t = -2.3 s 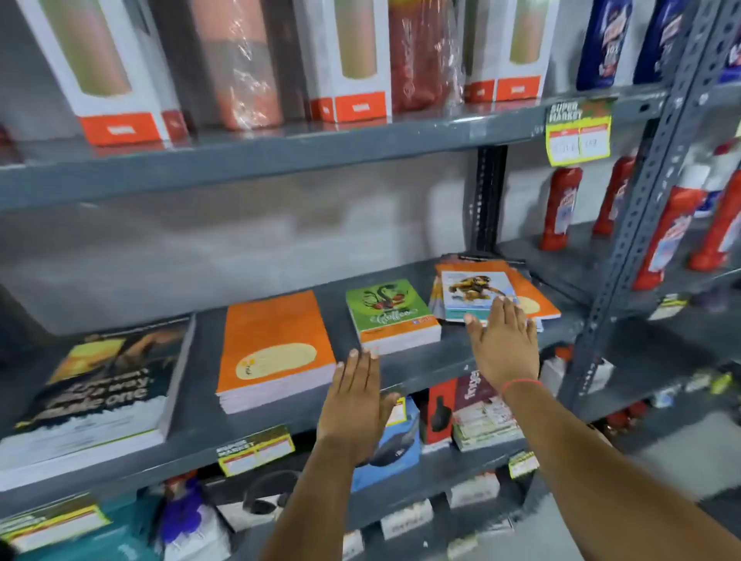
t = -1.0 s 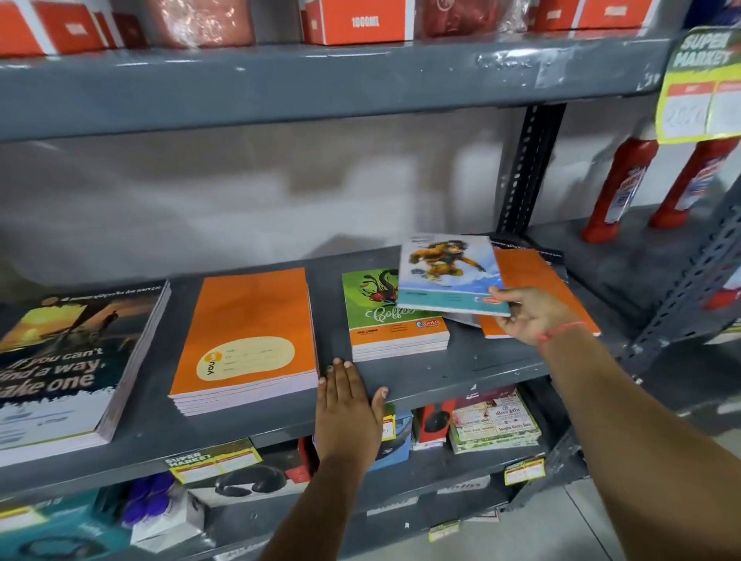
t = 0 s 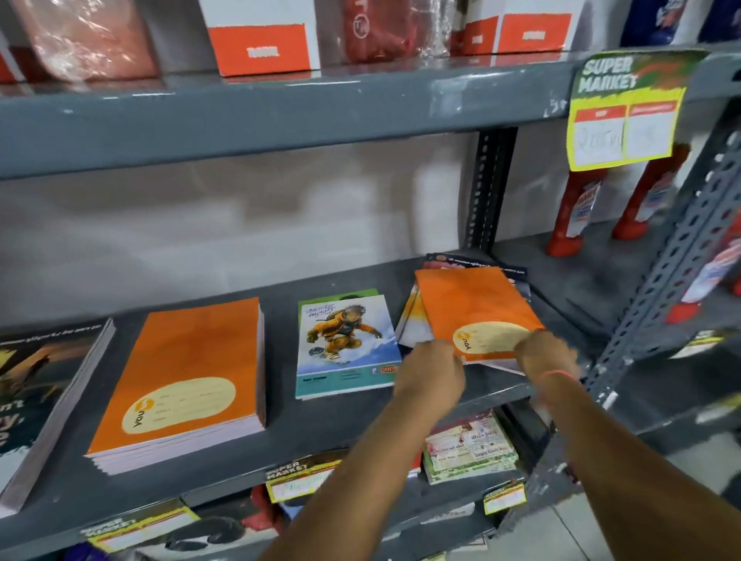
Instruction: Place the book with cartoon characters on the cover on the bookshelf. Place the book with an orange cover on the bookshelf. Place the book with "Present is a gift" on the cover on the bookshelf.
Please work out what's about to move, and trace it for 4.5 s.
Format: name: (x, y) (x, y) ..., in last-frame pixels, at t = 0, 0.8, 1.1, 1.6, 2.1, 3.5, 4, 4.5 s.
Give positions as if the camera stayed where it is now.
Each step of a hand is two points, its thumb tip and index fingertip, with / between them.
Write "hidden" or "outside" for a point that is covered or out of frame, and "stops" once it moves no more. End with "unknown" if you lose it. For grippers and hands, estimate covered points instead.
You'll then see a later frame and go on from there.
orange notebook: (476, 311) (469, 282) (347, 266) (190, 356) (193, 367) (190, 374) stops
"Present is a gift" book: (415, 317) (415, 317) (415, 317) (415, 317) (415, 317) (476, 306) hidden hidden
left hand: (458, 355)/(449, 371) (433, 312)/(430, 314) (280, 318)/(287, 318) (86, 414)/(82, 434) (99, 435)/(99, 435) (428, 338)/(417, 334) unknown
right hand: (534, 348)/(540, 345) (528, 322)/(522, 314) (395, 304)/(397, 297) (233, 394)/(242, 378) (233, 415)/(244, 408) (526, 341)/(525, 339) unknown

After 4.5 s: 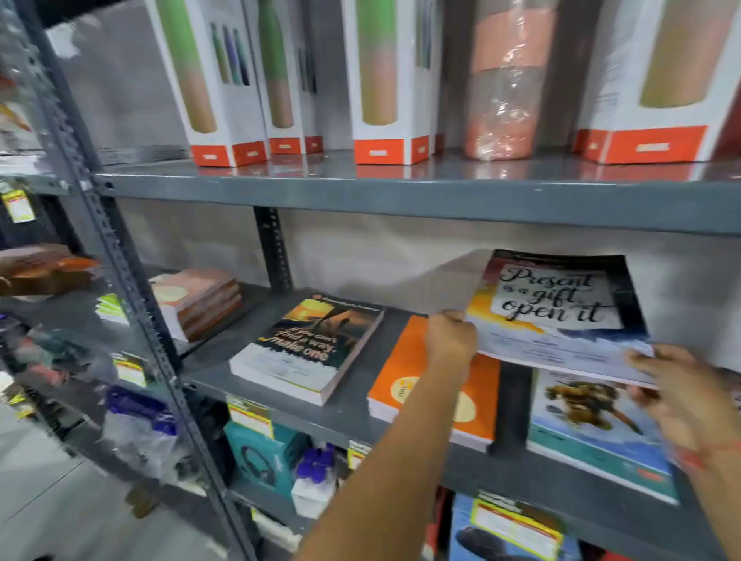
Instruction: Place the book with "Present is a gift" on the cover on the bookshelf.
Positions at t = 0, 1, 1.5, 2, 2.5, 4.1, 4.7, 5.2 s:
"Present is a gift" book: outside outside outside outside outside (313, 311) (290, 343) (283, 340)

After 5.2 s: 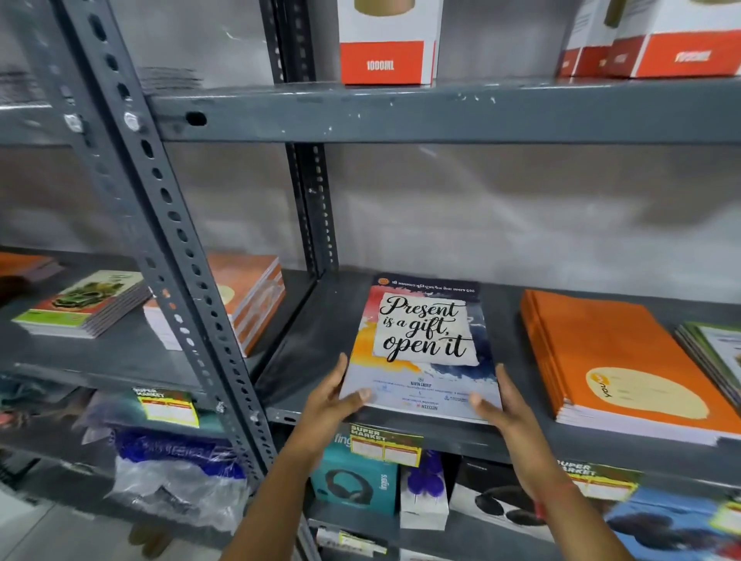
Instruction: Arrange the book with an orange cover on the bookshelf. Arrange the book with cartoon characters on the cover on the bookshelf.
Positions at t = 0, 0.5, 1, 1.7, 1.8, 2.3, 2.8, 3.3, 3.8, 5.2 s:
"Present is a gift" book: (421, 345) (424, 341) (424, 339) (424, 334) stops
left hand: (371, 395)/(352, 353) (354, 403)/(346, 367) (352, 399)/(349, 367) (352, 388)/(348, 361) (352, 386)/(346, 362) (349, 386)/(345, 364) (371, 379)/(359, 352) (582, 388)/(554, 370) (630, 406)/(576, 375) (726, 425)/(718, 373)
right hand: (467, 394)/(492, 352) (469, 415)/(491, 368) (475, 410)/(489, 369) (478, 403)/(491, 370) (477, 402)/(491, 370) (478, 398)/(492, 369) (517, 399)/(520, 372) (722, 399)/(703, 376) (705, 434)/(701, 386) outside

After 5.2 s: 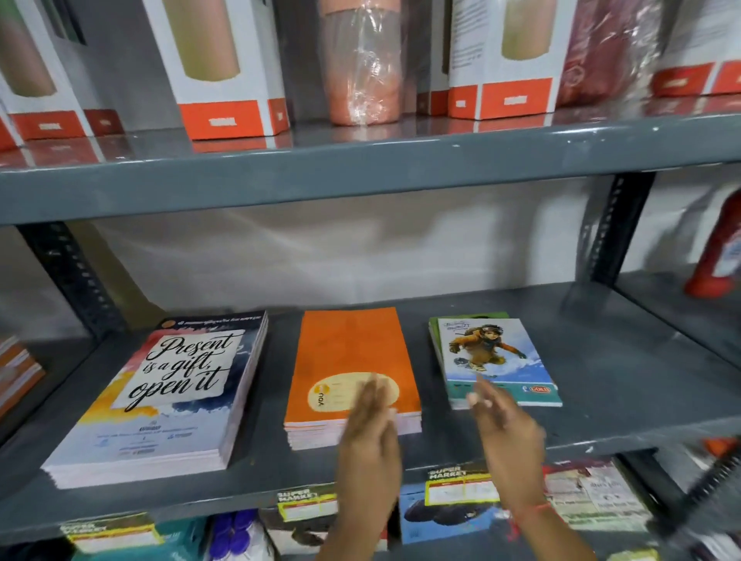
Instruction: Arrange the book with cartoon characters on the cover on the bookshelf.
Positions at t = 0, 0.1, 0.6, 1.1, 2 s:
left hand: (390, 420)/(375, 376) (455, 405)/(436, 362) (477, 397)/(444, 370) (465, 402)/(453, 374) (455, 400)/(447, 383)
right hand: (472, 399)/(473, 379) (528, 390)/(527, 373) (545, 396)/(541, 363) (547, 395)/(545, 364) (546, 388)/(544, 365)

